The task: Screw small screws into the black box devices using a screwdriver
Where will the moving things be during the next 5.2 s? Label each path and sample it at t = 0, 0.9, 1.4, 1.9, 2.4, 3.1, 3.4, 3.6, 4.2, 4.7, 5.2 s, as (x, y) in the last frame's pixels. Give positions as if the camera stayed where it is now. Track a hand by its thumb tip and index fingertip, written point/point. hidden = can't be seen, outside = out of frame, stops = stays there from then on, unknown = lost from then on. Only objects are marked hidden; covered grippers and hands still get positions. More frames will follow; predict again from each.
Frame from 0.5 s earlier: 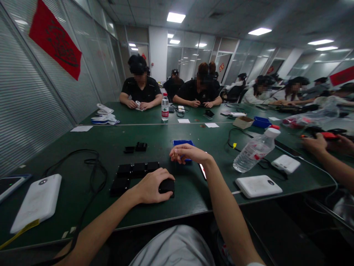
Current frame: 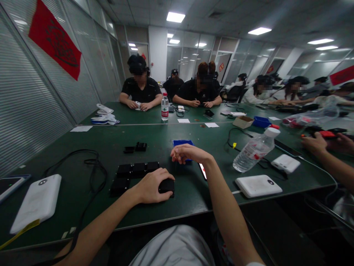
right hand: (174, 151)/(171, 156) (181, 157)/(176, 163) (185, 158)/(177, 165) (185, 158)/(177, 164) (184, 158)/(173, 163) (181, 159)/(175, 160) (181, 157)/(175, 160) (181, 157)/(174, 161) (181, 156)/(176, 161) (181, 158)/(175, 160) (180, 160)/(175, 158)

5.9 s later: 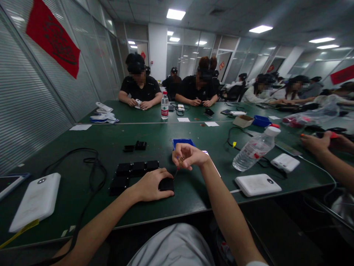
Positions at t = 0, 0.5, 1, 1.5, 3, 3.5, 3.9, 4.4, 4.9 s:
right hand: (185, 165)/(181, 156) (186, 163)/(179, 160) (182, 157)/(175, 161) (183, 161)/(178, 160) (188, 167)/(182, 159) (187, 168)/(181, 161) (181, 157)/(174, 164) (177, 170)/(171, 163) (174, 174)/(169, 169)

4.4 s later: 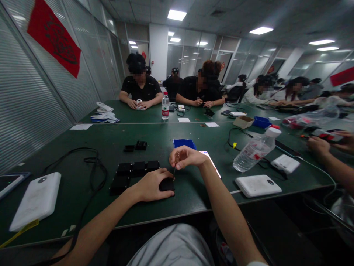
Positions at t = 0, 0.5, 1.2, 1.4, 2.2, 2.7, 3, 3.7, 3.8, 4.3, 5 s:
right hand: (177, 170)/(172, 163) (174, 174)/(169, 170) (175, 175)/(166, 165) (176, 176)/(165, 164) (173, 171)/(171, 164) (176, 172)/(180, 161) (177, 172)/(180, 162) (175, 172)/(177, 165) (175, 172)/(176, 167) (175, 172)/(174, 171) (176, 173)/(173, 170)

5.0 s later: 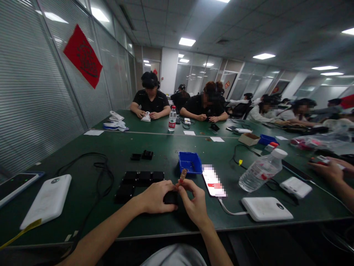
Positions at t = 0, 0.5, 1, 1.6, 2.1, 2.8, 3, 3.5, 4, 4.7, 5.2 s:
right hand: (180, 187)/(177, 182) (178, 187)/(180, 178) (179, 186)/(182, 175) (181, 185)/(181, 176) (180, 186)/(178, 181) (181, 186)/(182, 176) stops

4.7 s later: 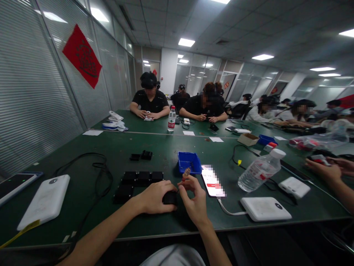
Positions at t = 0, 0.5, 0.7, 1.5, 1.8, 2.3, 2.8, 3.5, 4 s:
right hand: (181, 185)/(182, 177) (178, 186)/(182, 177) (178, 186)/(182, 177) (180, 186)/(179, 185) (179, 186)/(180, 181) (180, 186)/(182, 177) stops

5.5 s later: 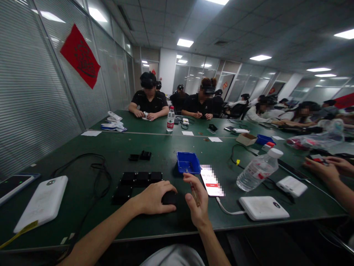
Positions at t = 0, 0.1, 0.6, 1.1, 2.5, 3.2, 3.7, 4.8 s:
small screwdriver with amber handle: (194, 193) (195, 193) (195, 192) (189, 182) (184, 184) (187, 190) stops
left hand: (174, 209)/(176, 195) (174, 209)/(176, 195) (174, 210)/(177, 194) (173, 209)/(176, 194) (174, 210)/(176, 194) (174, 210)/(177, 192) (177, 204)/(180, 186) (175, 192)/(175, 182)
right hand: (185, 192)/(183, 181) (189, 193)/(185, 181) (188, 191)/(185, 182) (185, 184)/(182, 184) (182, 188)/(179, 185) (191, 166)/(182, 162) (184, 168)/(180, 165) (184, 169)/(180, 168)

